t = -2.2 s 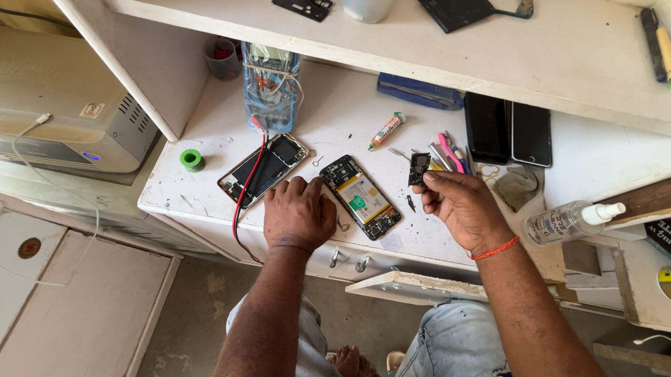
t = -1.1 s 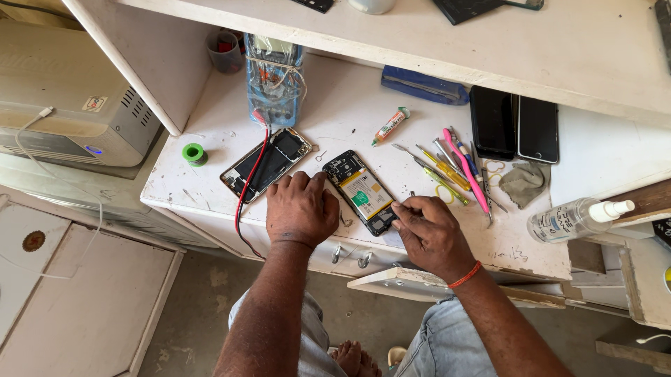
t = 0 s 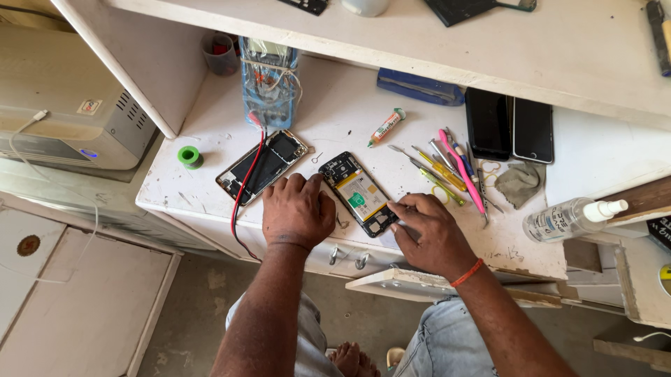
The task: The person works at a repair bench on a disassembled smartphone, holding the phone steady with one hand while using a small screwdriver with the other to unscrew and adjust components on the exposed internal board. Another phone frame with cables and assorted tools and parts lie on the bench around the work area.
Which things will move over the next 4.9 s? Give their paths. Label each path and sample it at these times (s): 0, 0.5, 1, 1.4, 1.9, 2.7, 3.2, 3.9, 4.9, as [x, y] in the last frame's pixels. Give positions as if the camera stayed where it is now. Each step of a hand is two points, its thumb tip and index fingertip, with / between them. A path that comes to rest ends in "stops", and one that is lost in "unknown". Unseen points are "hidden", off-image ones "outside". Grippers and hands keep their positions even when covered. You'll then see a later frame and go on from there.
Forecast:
opened smartphone with exposed battery: [359, 194] [357, 194] [350, 181] stops
small black phone cover plate: [380, 221] [376, 222] [366, 211] stops
yellow-green precision screwdriver: [438, 183] [438, 183] [438, 183] [438, 183] [431, 176] [438, 172] [434, 160] [408, 191] [391, 193]
left hand: [323, 196]/[318, 176] [322, 196]/[319, 176] [342, 201]/[316, 172] [358, 210]/[318, 167] stops
right hand: [395, 228]/[391, 203] [384, 235]/[379, 222] [373, 223]/[370, 212] [375, 222]/[369, 212] [446, 179]/[445, 178] [436, 169]/[439, 166] [429, 159]/[437, 155] [393, 198]/[433, 163] [381, 202]/[410, 163]

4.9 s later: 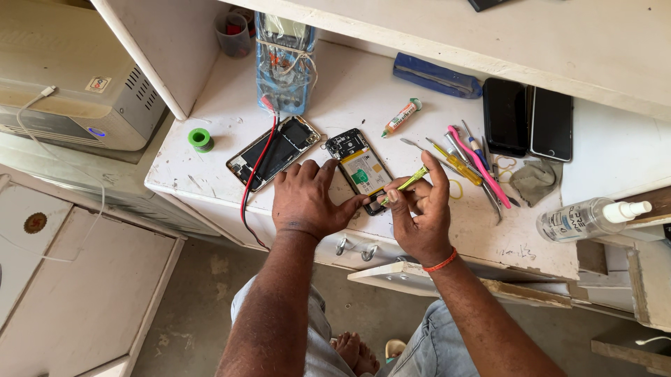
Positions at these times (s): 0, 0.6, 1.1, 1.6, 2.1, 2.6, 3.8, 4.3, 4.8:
yellow-green precision screwdriver: [405, 185] [403, 186] [399, 188] [389, 192] [384, 194] [389, 197] [388, 197] [386, 196] [432, 184]
right hand: [392, 194]/[424, 155] [391, 194]/[421, 156] [388, 196]/[416, 158] [376, 202]/[398, 168] [373, 204]/[388, 173] [380, 204]/[394, 186] [377, 211]/[378, 169] [380, 203]/[377, 174] [412, 189]/[464, 155]

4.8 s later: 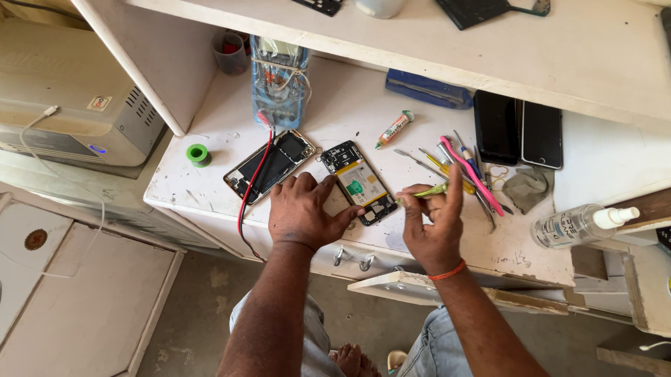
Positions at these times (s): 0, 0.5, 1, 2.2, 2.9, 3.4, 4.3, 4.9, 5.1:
yellow-green precision screwdriver: [426, 194] [426, 195] [421, 195] [407, 185] [408, 183] [408, 181] [404, 186] [455, 141] [409, 129]
right hand: [407, 198]/[457, 165] [409, 196]/[454, 172] [404, 198]/[444, 170] [393, 192]/[409, 157] [394, 187]/[408, 170] [393, 185]/[398, 162] [393, 193]/[396, 166] [435, 143]/[467, 102] [409, 146]/[410, 125]

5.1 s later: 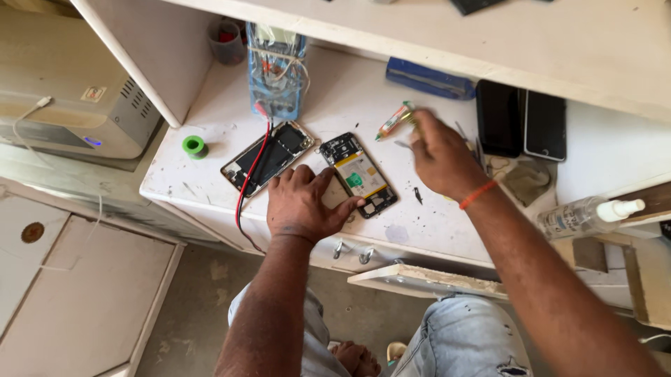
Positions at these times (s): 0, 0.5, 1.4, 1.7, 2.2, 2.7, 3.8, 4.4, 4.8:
yellow-green precision screwdriver: [410, 120] [387, 155] [395, 162] [390, 163] [379, 167] [391, 155] [405, 194] [403, 193] [402, 198]
left hand: [360, 203]/[330, 174] [342, 187]/[329, 172] stops
right hand: [410, 138]/[411, 116] [386, 161]/[381, 154] [395, 165]/[388, 157] [389, 166]/[387, 160] [389, 166]/[389, 159] [393, 161]/[389, 156] [402, 202]/[399, 191] [403, 199]/[401, 191] [402, 201]/[397, 195]

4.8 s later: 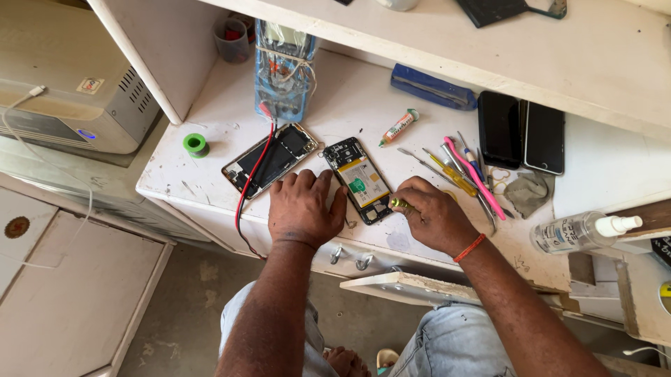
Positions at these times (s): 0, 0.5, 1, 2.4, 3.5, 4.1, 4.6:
yellow-green precision screwdriver: [402, 205] [400, 207] [401, 208] [396, 226] [448, 191] [430, 192] [424, 193]
left hand: [341, 191]/[328, 174] [342, 189]/[328, 173] [341, 189]/[329, 174] [339, 189]/[326, 176] [352, 200]/[327, 177] stops
right hand: [401, 209]/[396, 202] [403, 212]/[391, 202] [401, 211]/[389, 206] [405, 224]/[390, 210] [435, 192]/[428, 180] [417, 195]/[462, 166] [408, 197]/[441, 171]

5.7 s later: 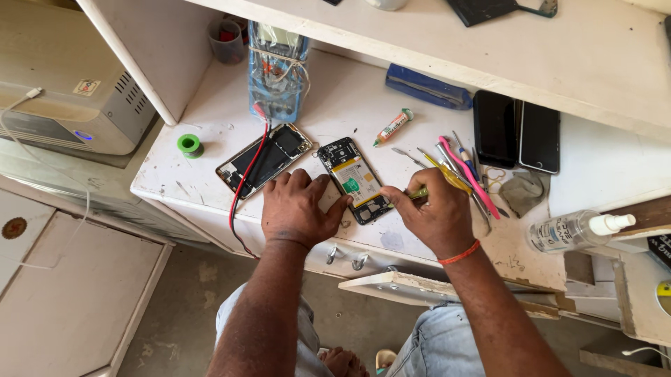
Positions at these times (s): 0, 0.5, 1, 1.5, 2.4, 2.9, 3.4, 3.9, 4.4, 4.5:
yellow-green precision screwdriver: [413, 195] [405, 189] [402, 191] [399, 189] [462, 159] [423, 188] [409, 185] [402, 189] [380, 198] [382, 199]
right hand: [384, 193]/[415, 184] [387, 196]/[400, 176] [388, 197]/[397, 174] [384, 197]/[392, 175] [452, 155]/[476, 119] [410, 194]/[417, 192] [407, 193]/[415, 195] [395, 196]/[399, 192] [381, 206]/[384, 197] [382, 207]/[384, 199]

